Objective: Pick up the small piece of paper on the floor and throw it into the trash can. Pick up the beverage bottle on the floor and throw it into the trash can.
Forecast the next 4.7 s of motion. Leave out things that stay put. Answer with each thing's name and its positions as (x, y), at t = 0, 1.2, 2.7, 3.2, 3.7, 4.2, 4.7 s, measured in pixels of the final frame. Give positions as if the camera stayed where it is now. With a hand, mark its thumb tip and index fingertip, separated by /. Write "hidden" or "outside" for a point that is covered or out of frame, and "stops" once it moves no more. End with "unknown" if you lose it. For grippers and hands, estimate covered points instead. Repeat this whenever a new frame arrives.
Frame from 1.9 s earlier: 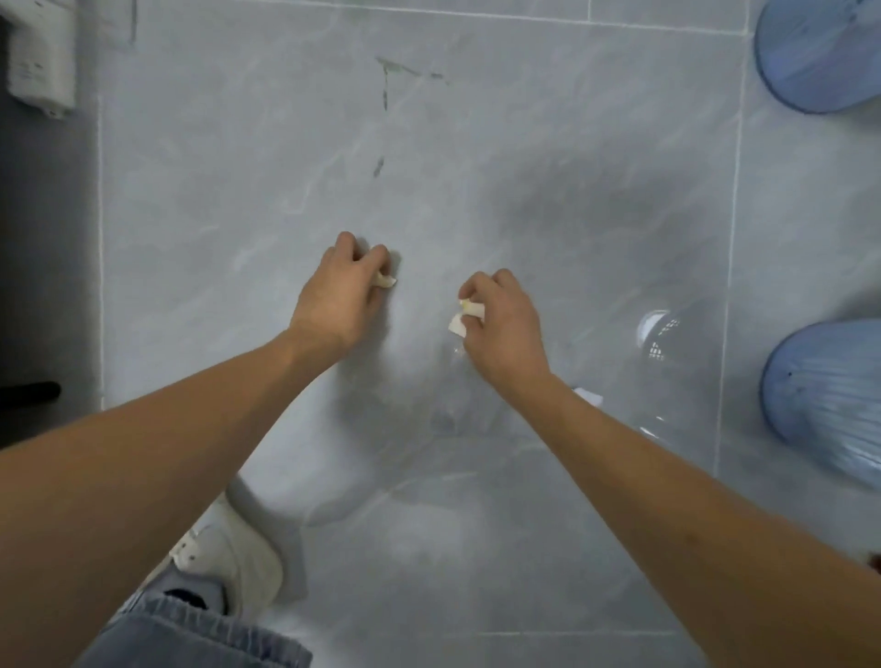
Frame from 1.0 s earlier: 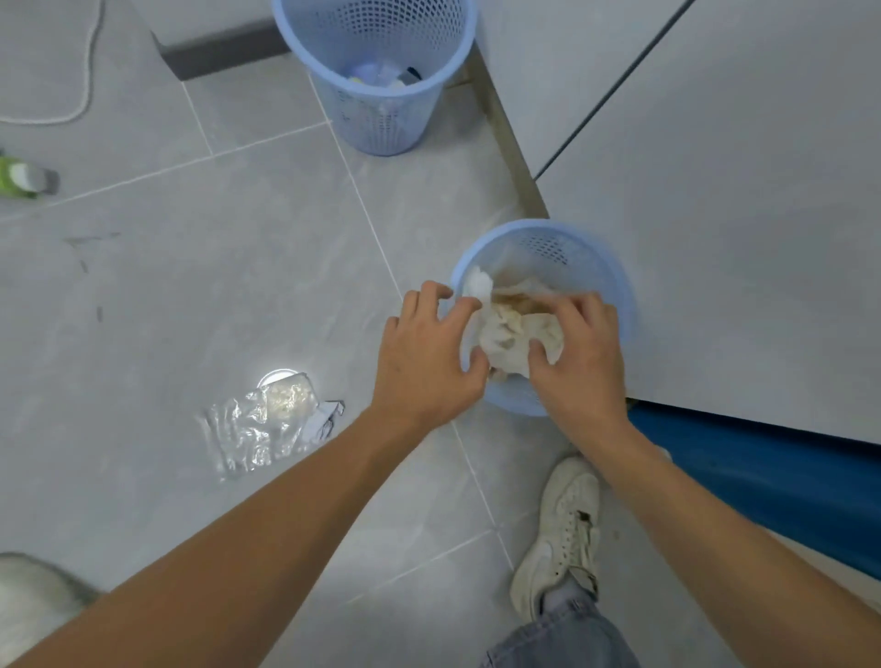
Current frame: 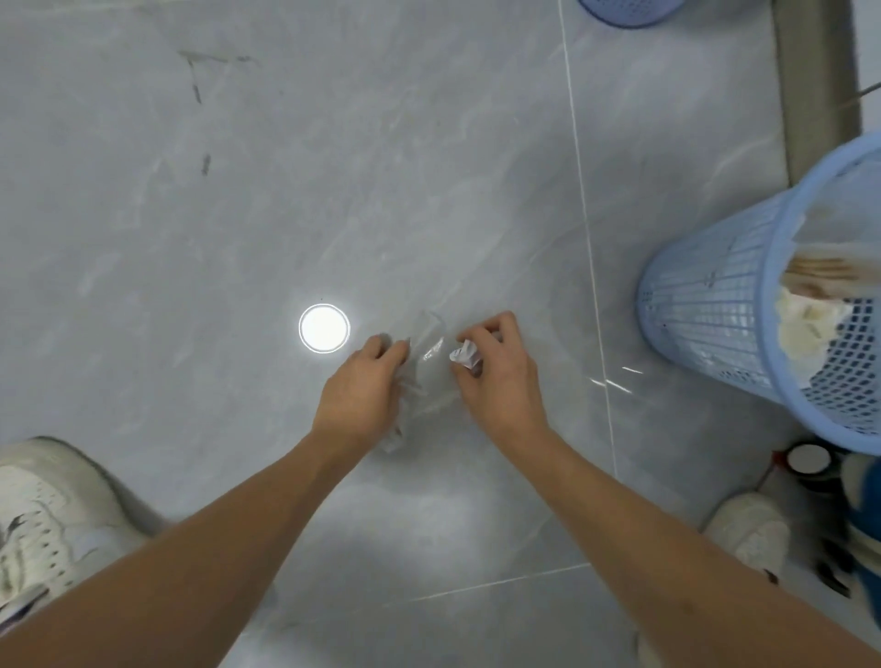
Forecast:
left hand: (388, 384)/(400, 364) outside unknown
right hand: (457, 362)/(462, 348) outside outside outside outside outside unknown

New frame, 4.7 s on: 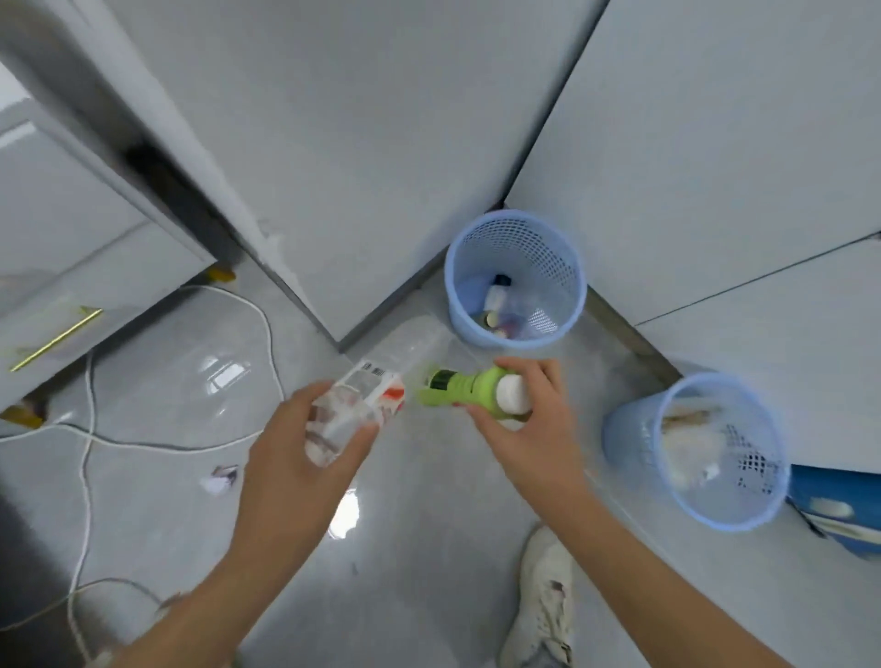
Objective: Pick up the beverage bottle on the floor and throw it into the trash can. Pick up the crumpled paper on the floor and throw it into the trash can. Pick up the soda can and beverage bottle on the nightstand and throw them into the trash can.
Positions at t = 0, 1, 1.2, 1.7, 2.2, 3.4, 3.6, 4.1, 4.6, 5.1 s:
lime green bottle with white cap: (475, 390) (505, 282) stops
clear water bottle with red-white label: (374, 386) (479, 294) stops
crumpled white paper: (219, 479) (219, 479) (219, 479) (219, 479) (226, 476) (844, 477) hidden hidden hidden hidden
left hand: (375, 419)/(338, 384) (491, 314)/(481, 287) (399, 350)/(384, 326) (175, 526)/(164, 503) (164, 531)/(158, 511) (654, 382)/(636, 339) (547, 370)/(519, 299) unknown
right hand: (465, 408)/(494, 368) (523, 308)/(523, 286) (441, 352)/(440, 324) (229, 497)/(229, 468) (227, 489)/(230, 472) (703, 424)/(717, 394) (574, 403)/(579, 376) unknown

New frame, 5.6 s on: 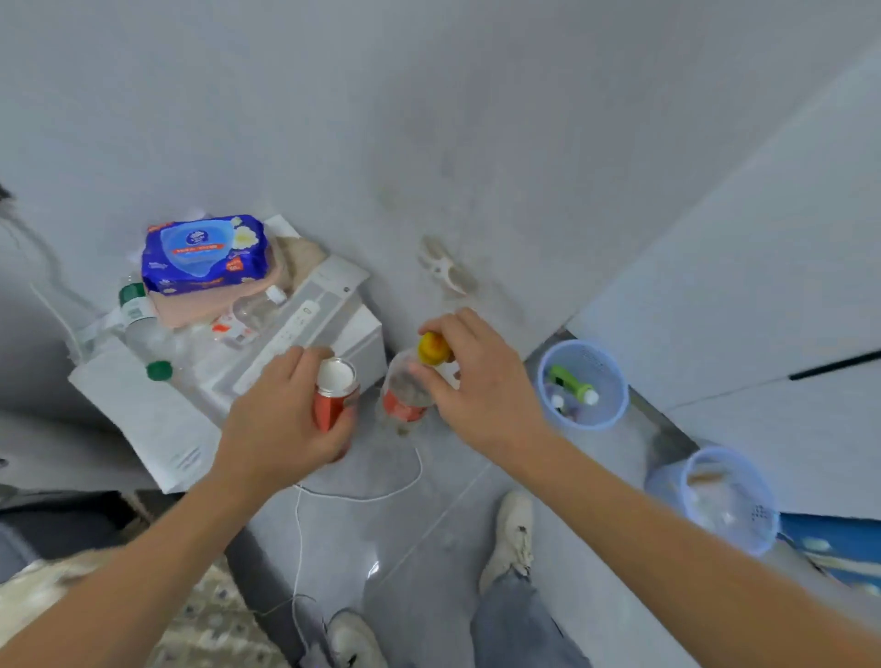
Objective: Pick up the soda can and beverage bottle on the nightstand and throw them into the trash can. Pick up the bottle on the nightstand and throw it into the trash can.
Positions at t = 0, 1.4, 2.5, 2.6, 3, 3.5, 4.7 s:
red soda can: (333, 394) (569, 384) stops
yellow-capped bottle with red label: (412, 381) (617, 376) hidden hidden hidden hidden (610, 391)
green-capped bottle with green label: (142, 324) (142, 324) (142, 324) (142, 324) (136, 321) (133, 322) (561, 431)
clear water bottle with red-white label: (241, 321) (241, 321) (241, 321) (241, 321) (241, 321) (225, 322) (648, 432)
left hand: (357, 410)/(334, 367) (592, 391)/(579, 371) (181, 356)/(157, 327) (169, 354)/(146, 328) (162, 352)/(119, 344) (153, 340)/(109, 340) (584, 460)/(579, 418)
right hand: (416, 366)/(425, 342) (614, 375)/(620, 365) (244, 342)/(248, 315) (233, 321)/(233, 297) (280, 314)/(260, 295) (261, 302)/(252, 288) (670, 443)/(681, 429)

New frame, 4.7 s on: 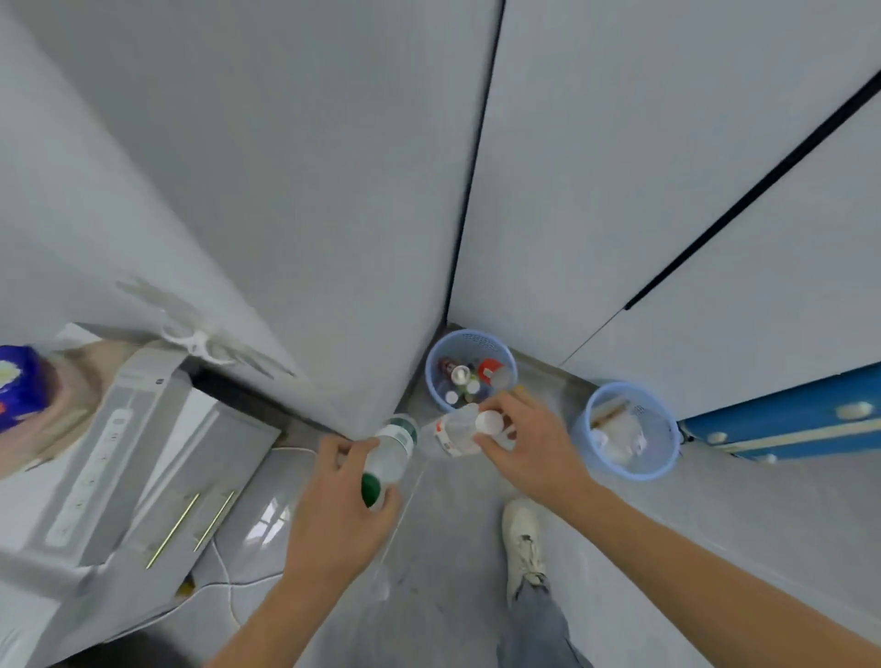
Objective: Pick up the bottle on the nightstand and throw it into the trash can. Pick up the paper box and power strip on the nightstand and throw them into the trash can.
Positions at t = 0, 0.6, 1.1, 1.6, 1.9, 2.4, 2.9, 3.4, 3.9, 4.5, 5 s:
green-capped bottle with green label: (387, 459) (459, 352) (458, 359) (448, 364) stops
clear water bottle with red-white label: (458, 432) (501, 334) (482, 370) stops
long white box with barcode: (34, 606) (34, 606) (34, 606) (34, 606) (34, 606) (34, 606) (34, 606) outside outside (46, 590) (470, 456)
grey power strip box: (103, 461) (103, 461) (103, 461) (103, 461) (103, 461) (103, 461) (103, 461) (107, 463) (103, 470) (212, 508) (581, 482)
left hand: (394, 489)/(381, 447) (463, 363)/(452, 346) (466, 378)/(455, 352) (447, 384)/(430, 363) (445, 384)/(428, 360) (406, 431)/(382, 400) outside outside outside outside (493, 526)/(455, 440)
right hand: (478, 436)/(484, 419) (505, 344)/(509, 334) (492, 387)/(480, 364) (481, 383)/(473, 363) (482, 381)/(475, 363) (429, 412)/(426, 392) outside (107, 494)/(36, 494) (101, 518)/(25, 509) (139, 588)/(126, 506) (535, 501)/(529, 435)

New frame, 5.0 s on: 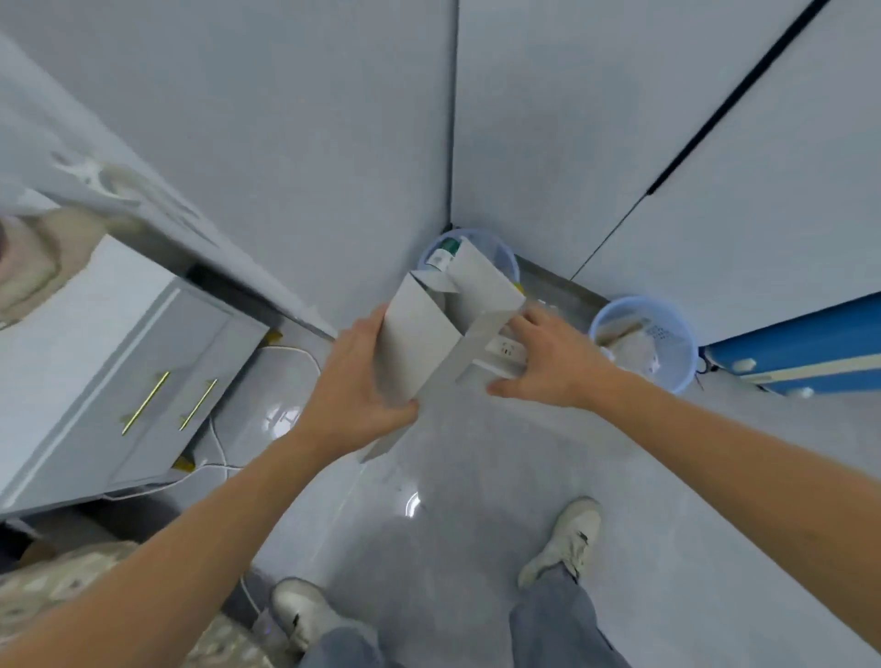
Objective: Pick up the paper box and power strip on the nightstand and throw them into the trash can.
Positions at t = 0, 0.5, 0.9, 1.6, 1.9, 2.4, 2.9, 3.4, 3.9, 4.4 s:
long white box with barcode: (429, 344) (593, 345) (585, 372) (577, 385) (574, 376) (579, 372) (572, 355) (600, 333) (598, 364) (595, 371)
grey power strip box: (551, 379) (757, 397) (690, 398) (651, 406) (638, 406) (649, 391) (650, 387) (672, 373) (658, 383) (645, 381)
left hand: (425, 405)/(392, 310) (672, 339)/(635, 266) (653, 348)/(618, 317) (646, 363)/(622, 320) (634, 350)/(630, 313) (627, 342)/(590, 334) (615, 325)/(593, 326) (651, 331)/(652, 300) (613, 355)/(648, 356) (640, 364)/(644, 342)
right hand: (486, 389)/(494, 321) (726, 365)/(747, 334) (670, 352)/(692, 351) (649, 358)/(665, 357) (637, 374)/(653, 366) (657, 365)/(671, 359) (662, 362)/(673, 359) (692, 354)/(696, 348) (678, 378)/(681, 370) (654, 365)/(662, 361)

